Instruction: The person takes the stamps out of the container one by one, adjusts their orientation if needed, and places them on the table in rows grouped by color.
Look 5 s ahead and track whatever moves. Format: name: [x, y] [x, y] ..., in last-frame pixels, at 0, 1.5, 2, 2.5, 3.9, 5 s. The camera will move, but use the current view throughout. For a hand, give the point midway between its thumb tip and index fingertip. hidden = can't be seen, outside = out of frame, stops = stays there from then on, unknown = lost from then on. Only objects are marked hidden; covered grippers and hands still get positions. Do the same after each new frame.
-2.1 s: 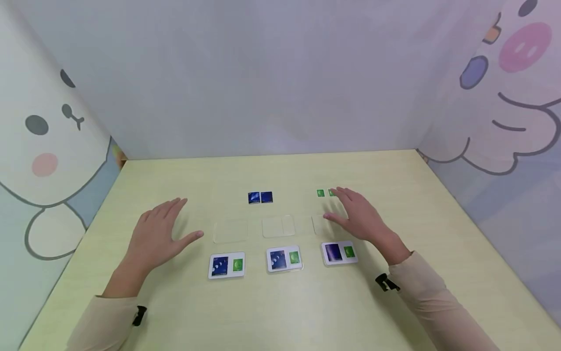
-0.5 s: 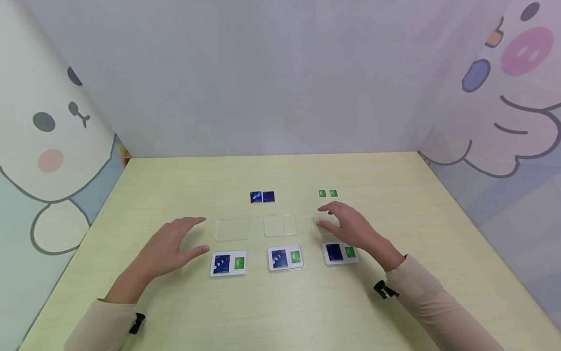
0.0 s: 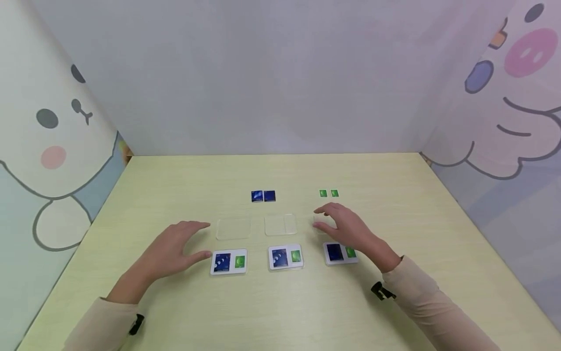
left hand: [207, 242] [213, 263] stops
right hand: [316, 221] [301, 226] [290, 227] [277, 232] [260, 240] [250, 245]

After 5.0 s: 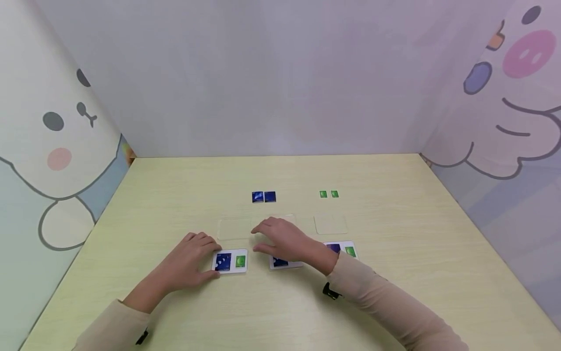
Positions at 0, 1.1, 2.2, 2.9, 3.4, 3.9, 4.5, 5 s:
right hand: [250, 244] [239, 251] [227, 258] [225, 263] stops

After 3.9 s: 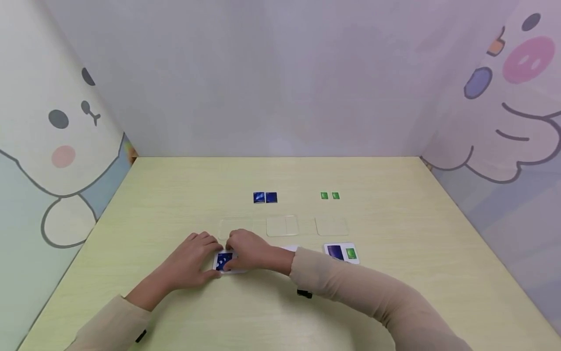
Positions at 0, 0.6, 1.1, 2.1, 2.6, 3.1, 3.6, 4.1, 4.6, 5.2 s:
blue patterned stamp: [224, 261] [224, 261] [226, 259] [224, 260] [223, 258] [227, 257] [230, 252] [235, 242] [242, 234] [244, 226]
right hand: [223, 264] [223, 265] [223, 264] [223, 259] [224, 256] [226, 254] [230, 248] [235, 238] [242, 230] [244, 222]

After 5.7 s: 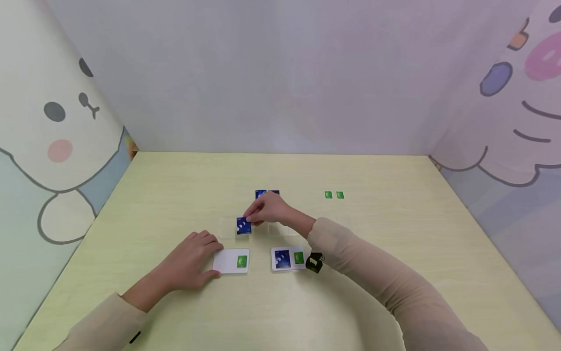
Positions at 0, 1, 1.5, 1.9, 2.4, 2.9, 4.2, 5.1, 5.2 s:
blue patterned stamp: [244, 225] [244, 221] [246, 217] [246, 214] [245, 211] [245, 206] [248, 199] stops
right hand: [244, 221] [245, 217] [246, 212] [246, 209] [246, 206] [246, 201] [248, 194] stops

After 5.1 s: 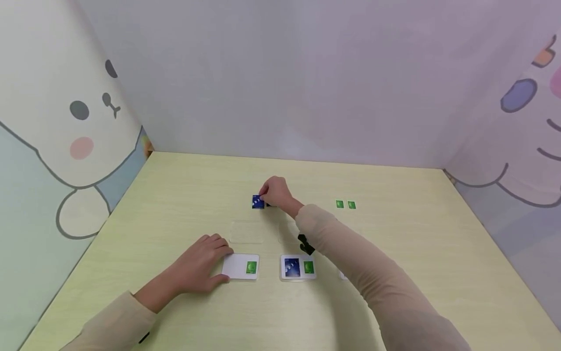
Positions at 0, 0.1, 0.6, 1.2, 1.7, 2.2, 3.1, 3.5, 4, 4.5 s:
right hand: [259, 197] [259, 197] [259, 196] [261, 195] [263, 199] [265, 204] [268, 210] [269, 210] [269, 212] [268, 216]

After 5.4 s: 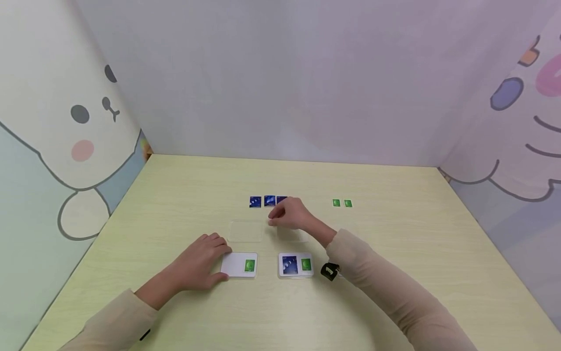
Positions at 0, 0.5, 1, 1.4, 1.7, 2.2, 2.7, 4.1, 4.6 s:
right hand: [268, 224] [268, 228] [263, 233] [261, 236] [260, 239] [257, 245] [253, 253] [246, 267] [245, 265]

